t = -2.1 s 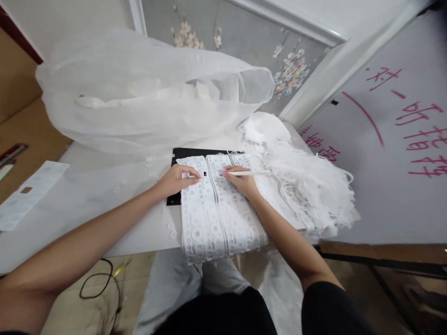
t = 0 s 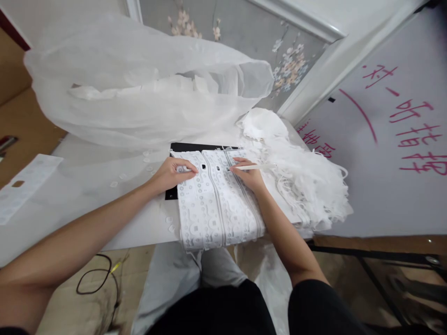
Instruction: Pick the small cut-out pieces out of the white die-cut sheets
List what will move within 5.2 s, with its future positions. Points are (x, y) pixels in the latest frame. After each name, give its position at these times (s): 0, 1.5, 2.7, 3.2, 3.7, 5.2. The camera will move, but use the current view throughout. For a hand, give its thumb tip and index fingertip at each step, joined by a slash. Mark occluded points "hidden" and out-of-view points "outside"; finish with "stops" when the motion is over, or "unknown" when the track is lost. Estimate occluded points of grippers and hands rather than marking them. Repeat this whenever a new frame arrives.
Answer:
white pointed picking stick: (247, 167) (263, 161) (203, 167) (203, 185) (201, 191) (204, 177)
stack of white die-cut sheets: (218, 201) (220, 203) (213, 190) stops
left hand: (196, 173)/(198, 173) (196, 167)/(198, 166) (175, 177)/(188, 144) (175, 176)/(187, 143) (176, 175)/(187, 143) (180, 176)/(191, 144)
right hand: (231, 168)/(232, 169) (247, 151)/(246, 154) (179, 174)/(182, 175) (179, 179)/(179, 180) (180, 177)/(182, 182) (185, 181)/(184, 178)

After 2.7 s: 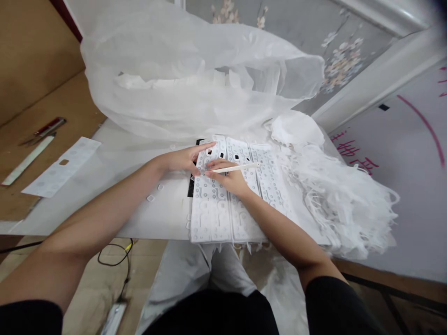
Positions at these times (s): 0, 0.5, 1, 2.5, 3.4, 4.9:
white pointed picking stick: (230, 168) (227, 187) (225, 193) (230, 180) (233, 181) (230, 193)
right hand: (206, 173)/(207, 174) (204, 177)/(203, 178) (205, 175)/(206, 180) (211, 181)/(210, 177) (209, 180)/(210, 175) (211, 174)/(207, 174)

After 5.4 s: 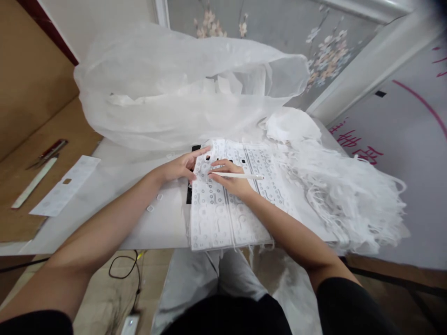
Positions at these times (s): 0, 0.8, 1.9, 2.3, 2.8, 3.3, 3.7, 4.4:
white pointed picking stick: (235, 175) (241, 171) (240, 184) (239, 195) (241, 188) (260, 164) (251, 168) (261, 176)
left hand: (199, 180)/(211, 147) (214, 180)/(217, 159) (211, 175)/(211, 156) (211, 174)/(210, 157) (209, 174)/(213, 157) (207, 177)/(214, 161) (207, 177)/(214, 174) (207, 177)/(211, 176)
right hand: (211, 175)/(211, 166) (219, 179)/(222, 181) (217, 180)/(217, 182) (219, 178)/(220, 181) (220, 173)/(222, 178) (237, 158)/(240, 162) (232, 178)/(235, 178) (237, 180)/(238, 181)

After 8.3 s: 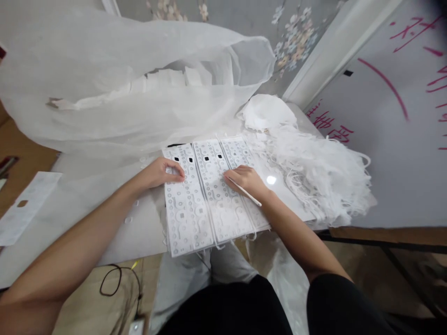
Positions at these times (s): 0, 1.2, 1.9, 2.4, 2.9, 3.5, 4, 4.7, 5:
white pointed picking stick: (244, 191) (236, 171) (234, 183) (244, 172) (255, 164) (249, 128) (251, 138) stops
left hand: (186, 180)/(184, 178) (184, 181)/(185, 181) (184, 181)/(185, 181) (183, 182)/(184, 180) (180, 176)/(184, 170) (226, 138)/(228, 133) (222, 138)/(220, 136) (224, 138)/(222, 130) (223, 138)/(222, 131)
right hand: (228, 177)/(228, 181) (214, 178)/(214, 177) (213, 183)/(212, 183) (221, 165)/(220, 164) (236, 167)/(236, 167) (233, 131)/(230, 134) (235, 132)/(233, 132) (230, 137)/(229, 136) (230, 137)/(229, 137)

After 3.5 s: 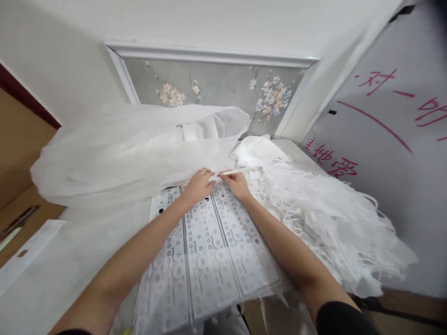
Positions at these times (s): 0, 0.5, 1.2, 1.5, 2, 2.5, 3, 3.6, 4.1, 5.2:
white pointed picking stick: (236, 171) (239, 181) (236, 180) (236, 181) (231, 193) (251, 177) (240, 189) (240, 189) (239, 197) (246, 185)
left hand: (214, 182)/(217, 177) (212, 181)/(211, 179) (213, 181)/(213, 174) (213, 181)/(212, 174) (214, 180)/(212, 174) (213, 183)/(216, 177) (218, 182)/(213, 189) stops
right hand: (221, 175)/(220, 177) (223, 176)/(222, 175) (219, 181)/(219, 179) (218, 181)/(218, 180) (219, 183)/(215, 182) (233, 173)/(233, 174) (223, 184)/(222, 182) (222, 185)/(221, 183) (221, 186)/(218, 185) (230, 175)/(228, 173)

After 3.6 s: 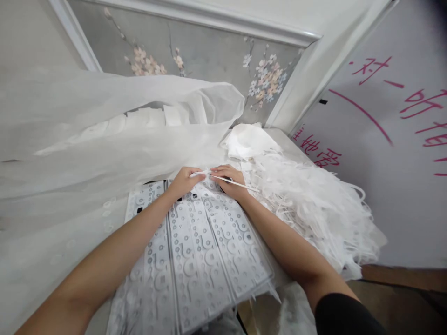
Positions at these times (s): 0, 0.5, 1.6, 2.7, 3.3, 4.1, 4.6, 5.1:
white pointed picking stick: (233, 182) (231, 190) (239, 177) (231, 185) (229, 191) (243, 186) (236, 200) (235, 200)
left hand: (207, 175)/(202, 181) (207, 175)/(204, 182) (207, 175)/(203, 181) (207, 174)/(205, 180) (207, 174)/(205, 180) (207, 173)/(204, 179) (207, 187)/(211, 168) (206, 191)/(212, 167)
right hand: (213, 177)/(211, 176) (212, 178)/(207, 178) (221, 166)/(218, 164) (211, 176)/(209, 175) (213, 176)/(207, 175) (220, 171)/(218, 169) (212, 196)/(212, 194) (212, 198)/(211, 197)

